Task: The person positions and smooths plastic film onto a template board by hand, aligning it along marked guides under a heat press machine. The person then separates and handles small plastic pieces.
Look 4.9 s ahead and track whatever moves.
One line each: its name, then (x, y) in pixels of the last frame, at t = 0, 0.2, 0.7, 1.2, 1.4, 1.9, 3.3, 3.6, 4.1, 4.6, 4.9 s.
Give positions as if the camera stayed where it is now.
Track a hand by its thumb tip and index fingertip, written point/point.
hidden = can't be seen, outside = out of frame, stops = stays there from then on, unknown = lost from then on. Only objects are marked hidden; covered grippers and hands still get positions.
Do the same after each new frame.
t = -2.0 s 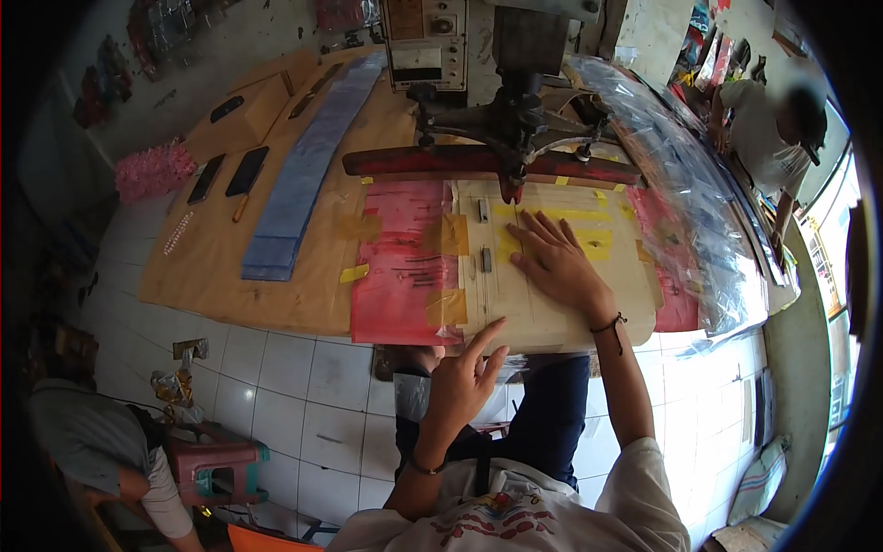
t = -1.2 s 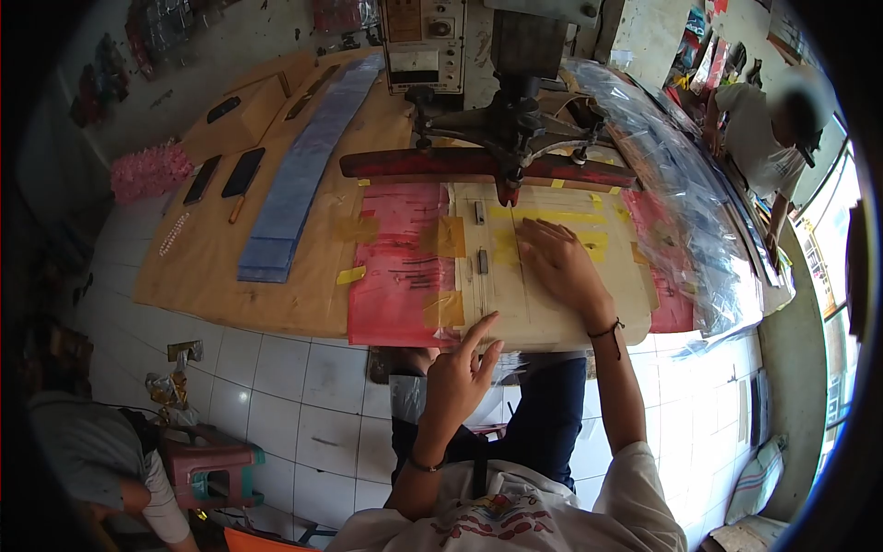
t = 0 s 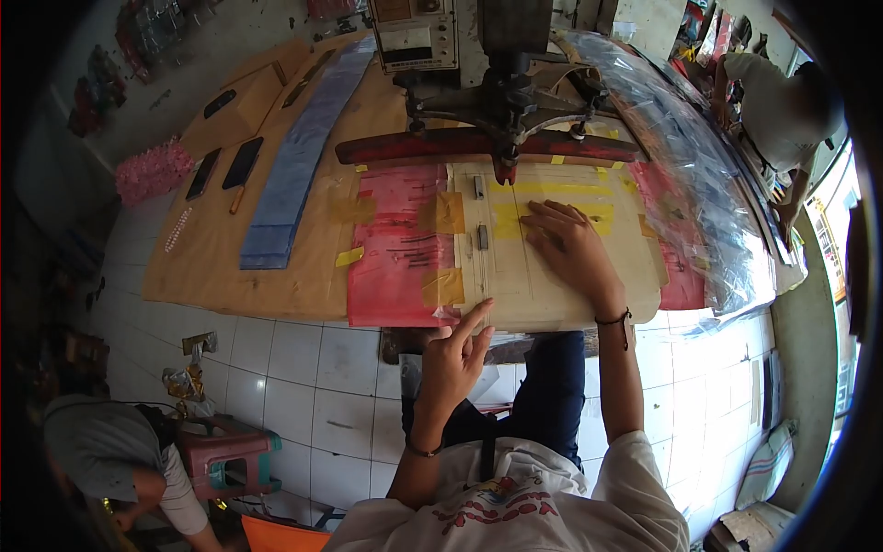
left hand: (490, 332)/(488, 301) (490, 331)/(488, 300) (488, 331)/(486, 301) (490, 333)/(488, 302) (490, 333)/(487, 301) (497, 340)/(486, 302) (498, 337)/(478, 301) (499, 336)/(478, 301) (505, 335)/(481, 301) stops
right hand: (534, 237)/(529, 220) (534, 236)/(529, 220) (534, 236)/(529, 219) (536, 236)/(529, 219) (536, 236)/(529, 218) (540, 250)/(535, 233) (558, 287)/(557, 276) (557, 286)/(556, 275) (556, 285)/(554, 274) (552, 289)/(552, 281) (551, 290)/(550, 282)

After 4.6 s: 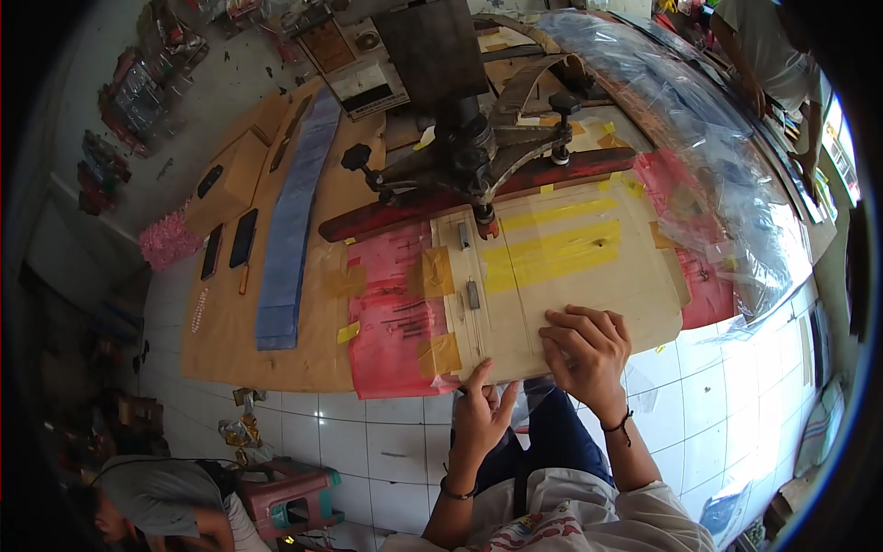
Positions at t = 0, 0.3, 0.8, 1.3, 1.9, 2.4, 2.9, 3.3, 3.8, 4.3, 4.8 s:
long clear plastic film: (527, 323) (528, 323) (526, 323) (536, 322) (529, 344) (534, 423) (606, 439) (606, 404) (629, 360) (648, 345) (695, 430)
left hand: (515, 385)/(485, 358) (519, 387)/(489, 360) (519, 383)/(486, 358) (518, 380)/(482, 355) (504, 388)/(482, 356) (506, 412)/(501, 396) (581, 380)/(587, 343) (622, 305)/(625, 282) (718, 170)/(697, 155) unknown
right hand: (552, 340)/(550, 334) (551, 341)/(548, 335) (554, 341)/(550, 337) (559, 348)/(560, 344) (527, 400)/(546, 372) (572, 476)/(567, 472) (661, 518)/(653, 517) (675, 482)/(673, 478) (651, 452)/(653, 446) (722, 427)/(721, 426) (790, 427)/(782, 435)

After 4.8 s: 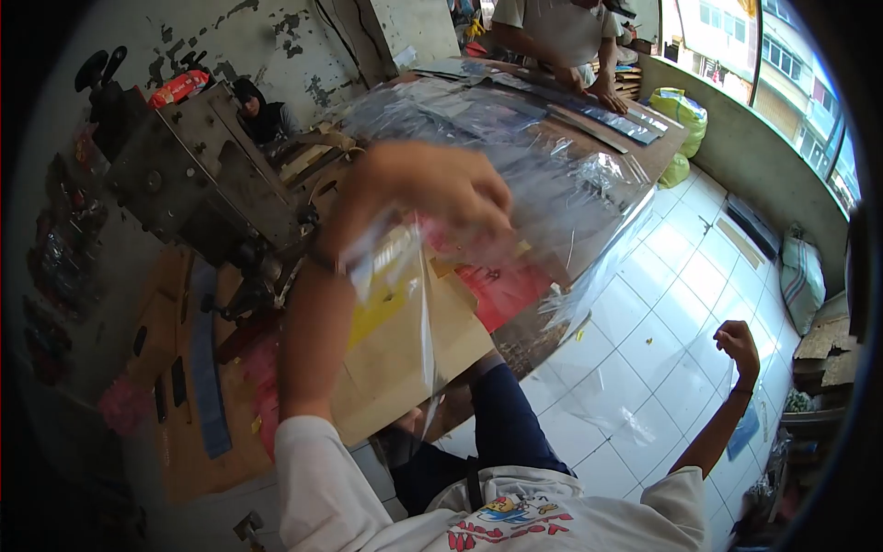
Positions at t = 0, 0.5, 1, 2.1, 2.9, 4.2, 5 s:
long clear plastic film: (552, 400) (545, 330) (559, 363) (469, 213) (454, 210) (329, 443) (374, 380)
left hand: (500, 217)/(492, 219) (463, 171)/(461, 154) (395, 527)/(428, 508) (411, 368)/(405, 363) (412, 365)/(407, 362) (320, 435)/(255, 413) (361, 385)/(339, 362)
right hand: (715, 329)/(715, 340) (665, 199)/(656, 212) (637, 176)/(637, 172) (437, 76)/(432, 67) (425, 82)/(425, 62) (323, 405)/(319, 395) (346, 328)/(337, 302)

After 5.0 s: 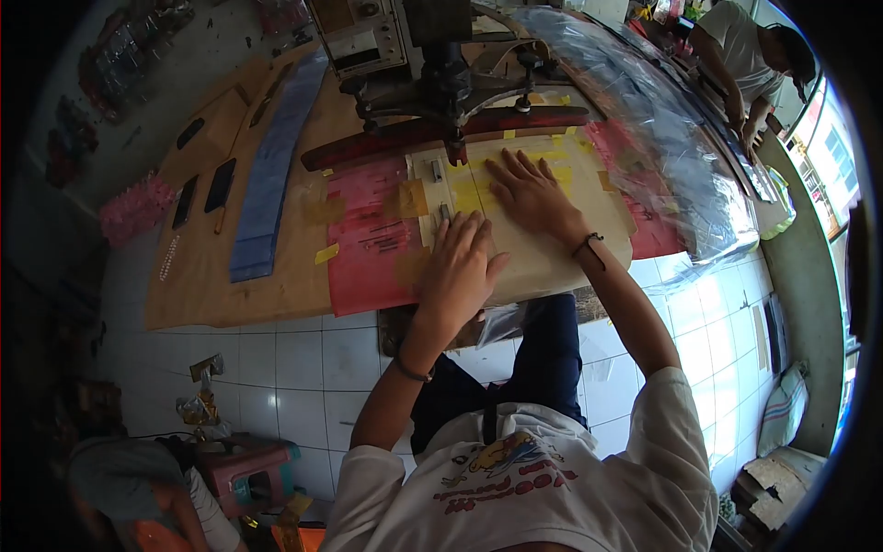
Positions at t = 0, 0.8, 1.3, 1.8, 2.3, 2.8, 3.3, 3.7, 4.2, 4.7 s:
long clear plastic film: (508, 255) (492, 253) stops
left hand: (503, 254)/(486, 219) (466, 203)/(449, 165) (452, 189)/(445, 160) (458, 209)/(444, 166) (456, 211)/(440, 170) (459, 210)/(437, 168) (459, 203)/(444, 164) (456, 191)/(444, 158) (453, 183)/(439, 150) (454, 182)/(439, 148)
right hand: (498, 190)/(495, 161) (488, 207)/(485, 177) (477, 210)/(476, 178) (469, 212)/(468, 177) (463, 182)/(451, 166) (449, 173)/(439, 154) (478, 201)/(470, 174) (475, 197)/(468, 171) (471, 201)/(468, 170) (462, 186)/(467, 152)

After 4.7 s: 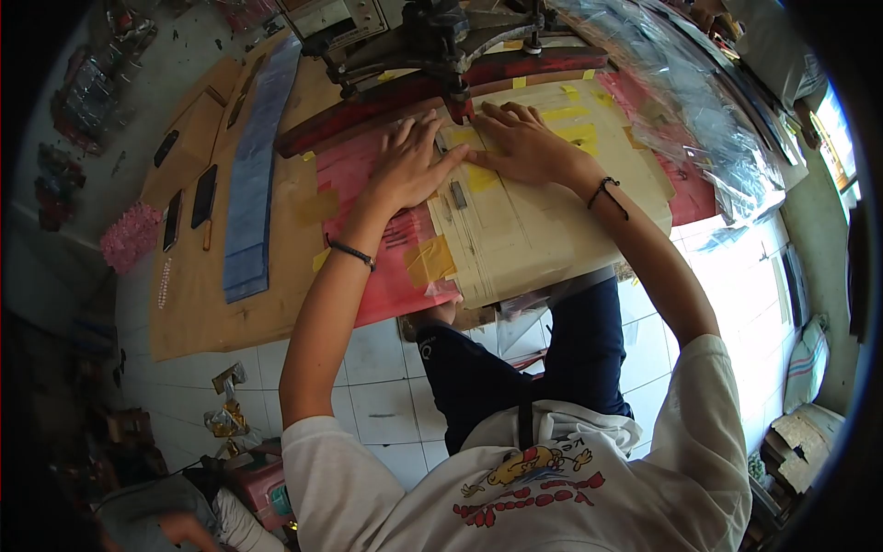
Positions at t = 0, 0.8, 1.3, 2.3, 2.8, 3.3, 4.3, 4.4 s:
left hand: (462, 154)/(438, 115) (462, 163)/(435, 118) (458, 160)/(438, 129) outside unknown
right hand: (472, 156)/(472, 117) (502, 250)/(491, 199) (537, 239)/(525, 207) (670, 258)/(641, 274) unknown

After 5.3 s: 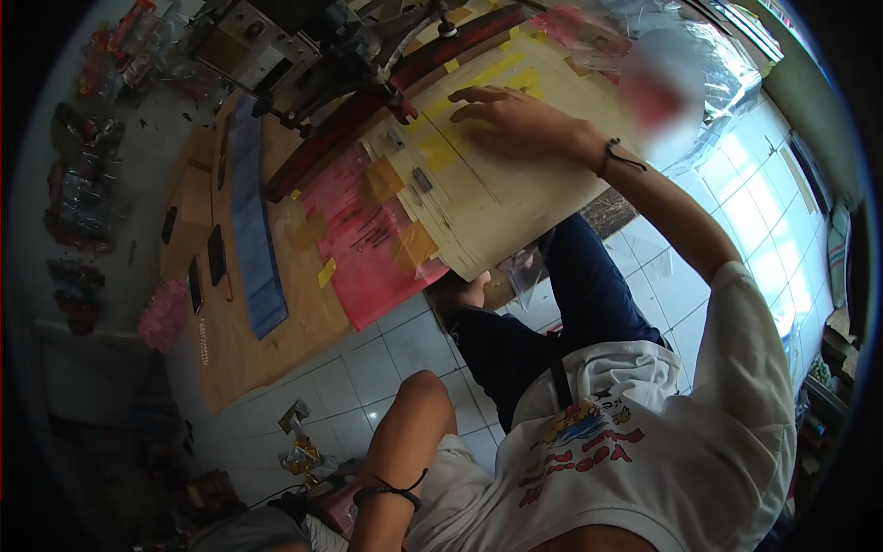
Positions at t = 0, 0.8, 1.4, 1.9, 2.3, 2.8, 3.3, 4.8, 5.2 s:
left hand: outside (473, 172)/(433, 130) (464, 169)/(438, 127) (464, 168)/(445, 135) (472, 174)/(466, 153) (485, 188)/(481, 158) (479, 173)/(453, 130) (478, 163)/(446, 118) (471, 161)/(441, 122)
right hand: (469, 132)/(459, 117) (434, 124)/(428, 93) (438, 128)/(426, 115) (449, 122)/(430, 114) (460, 119)/(440, 93) (469, 108)/(451, 100) (462, 125)/(448, 118) (470, 129)/(455, 117) (487, 144)/(481, 110)

